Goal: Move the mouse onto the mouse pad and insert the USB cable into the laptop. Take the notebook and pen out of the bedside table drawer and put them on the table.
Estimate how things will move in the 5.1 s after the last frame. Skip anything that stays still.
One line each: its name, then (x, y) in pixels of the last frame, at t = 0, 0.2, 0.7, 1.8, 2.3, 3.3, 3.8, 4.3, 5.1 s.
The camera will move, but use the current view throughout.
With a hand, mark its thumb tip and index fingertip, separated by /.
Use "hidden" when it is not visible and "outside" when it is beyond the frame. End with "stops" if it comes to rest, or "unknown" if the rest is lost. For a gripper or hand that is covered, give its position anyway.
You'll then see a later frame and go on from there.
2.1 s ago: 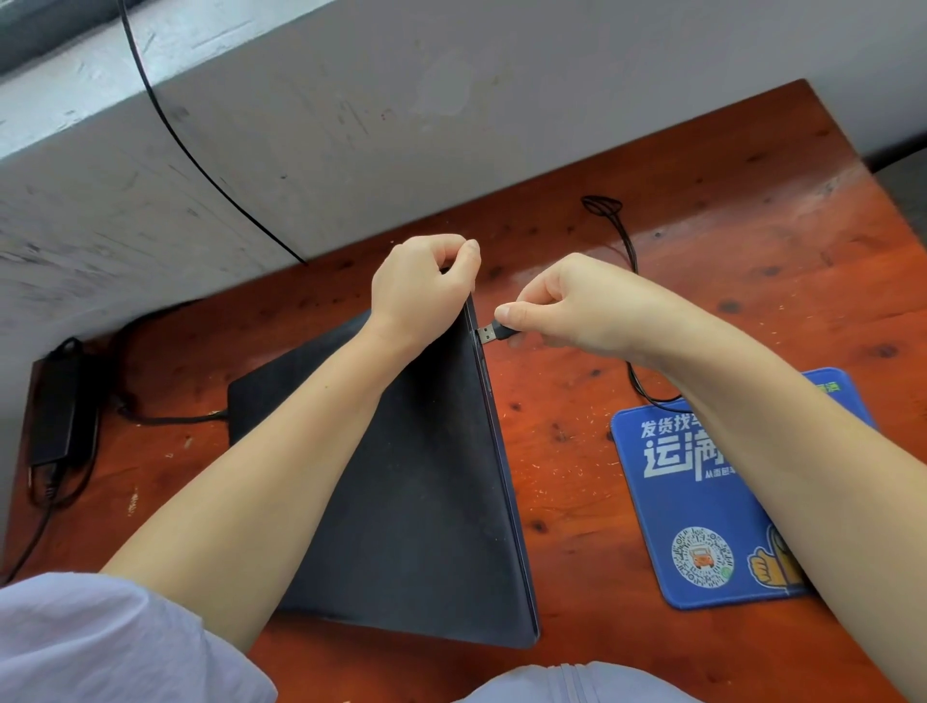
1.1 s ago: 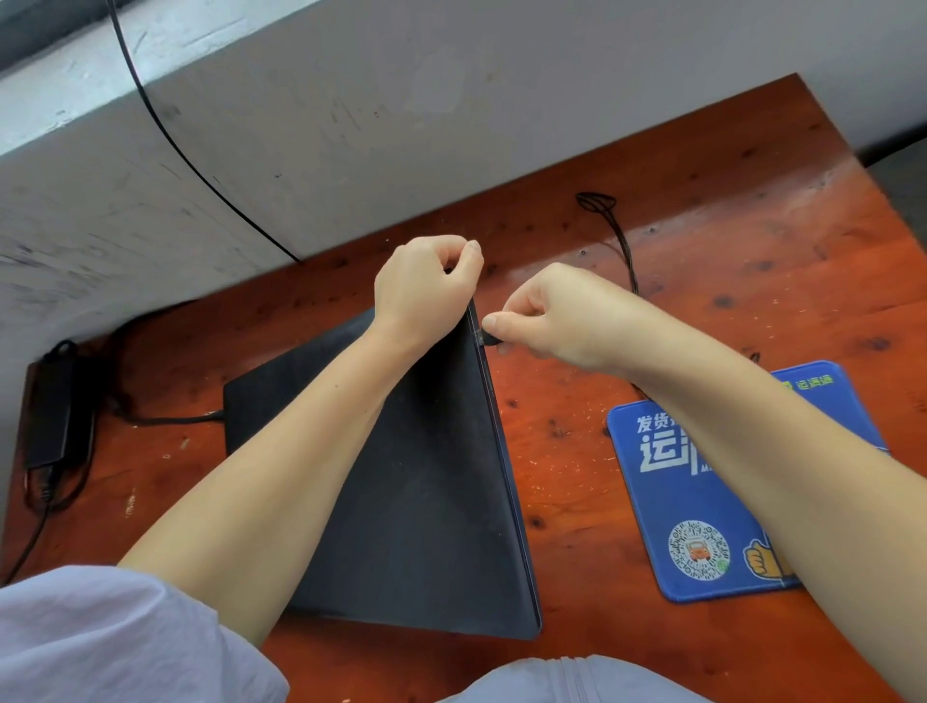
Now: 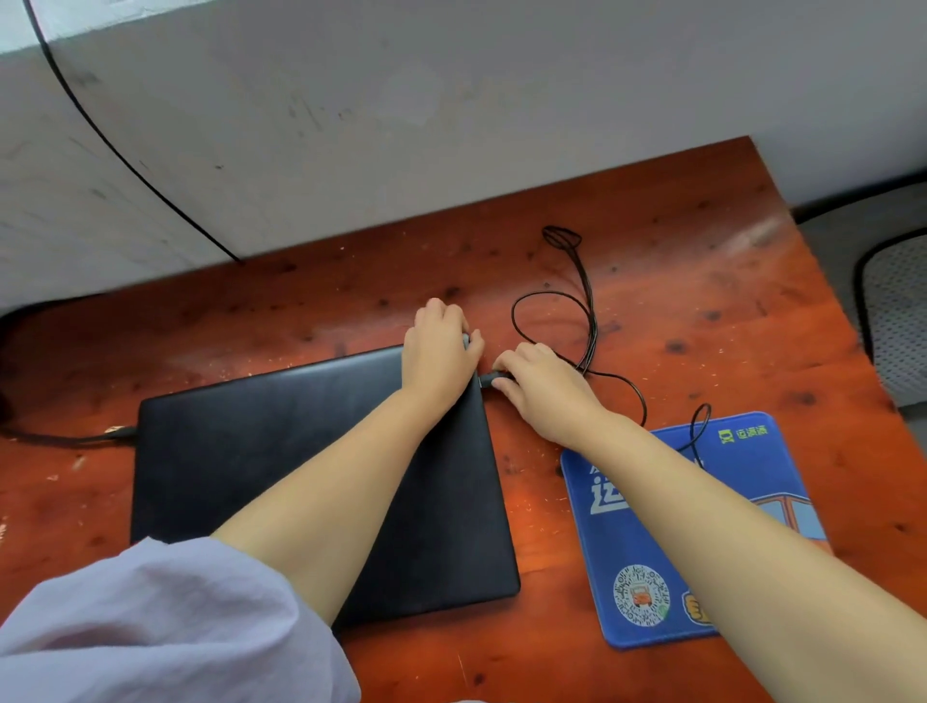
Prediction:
black USB mouse cable: (492, 380) (492, 378) (654, 567) stops
left hand: (471, 326)/(459, 336) (474, 332)/(458, 329) (442, 382)/(429, 345) outside outside outside outside outside outside
right hand: (493, 376)/(495, 368) (494, 377)/(496, 365) (526, 387)/(533, 343) outside outside outside outside outside outside

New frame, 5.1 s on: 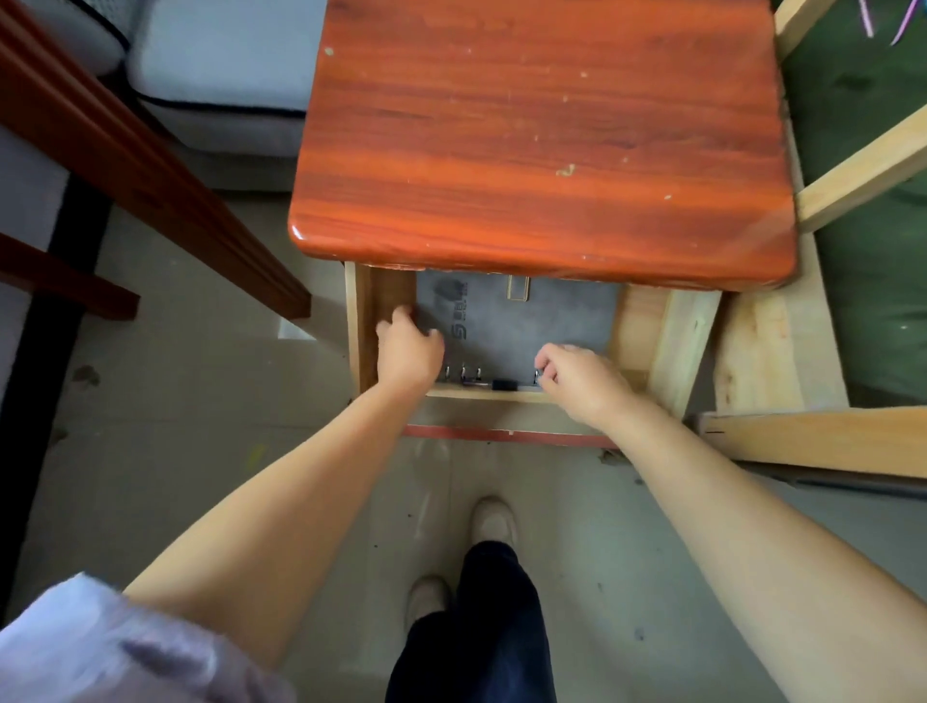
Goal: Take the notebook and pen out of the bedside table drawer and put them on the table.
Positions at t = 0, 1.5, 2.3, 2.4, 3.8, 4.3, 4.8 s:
wooden drawer with red front: (521, 370) (521, 370) (521, 370) (521, 370) (536, 322) (529, 294) (704, 320)
gray ring-binder notebook: (510, 328) (506, 400) hidden hidden (386, 522) (427, 413) (245, 453)
black pen: (514, 386) (680, 395) hidden hidden (638, 411) (630, 309) hidden
left hand: (428, 330)/(409, 311) (401, 349)/(399, 380) (44, 289)/(166, 349) (146, 342)/(273, 385) (398, 357)/(439, 350) (411, 293)/(440, 274) (198, 304)/(255, 301)
right hand: (544, 373)/(537, 369) (641, 412)/(627, 412) (567, 343)/(574, 428) (524, 394)/(564, 472) (573, 418)/(595, 355) (570, 348)/(589, 281) (529, 318)/(490, 293)

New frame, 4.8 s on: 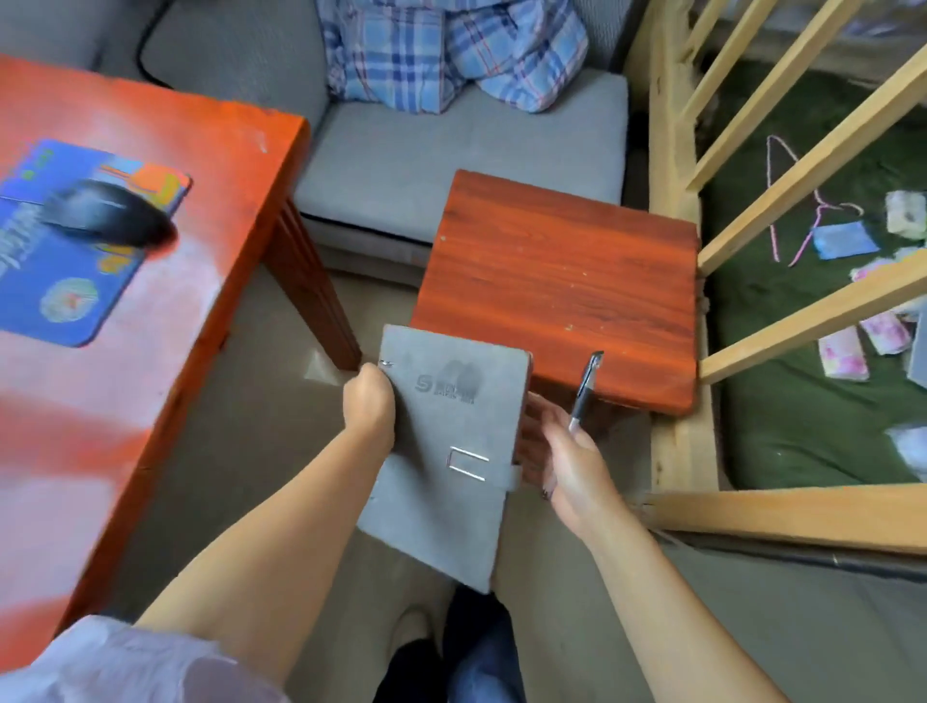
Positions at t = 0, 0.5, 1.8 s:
gray ring-binder notebook: (446, 446) (89, 444) outside
black pen: (585, 391) (155, 278) outside
left hand: (374, 377)/(394, 377) outside outside
right hand: (539, 413)/(522, 397) (158, 330)/(139, 286) outside

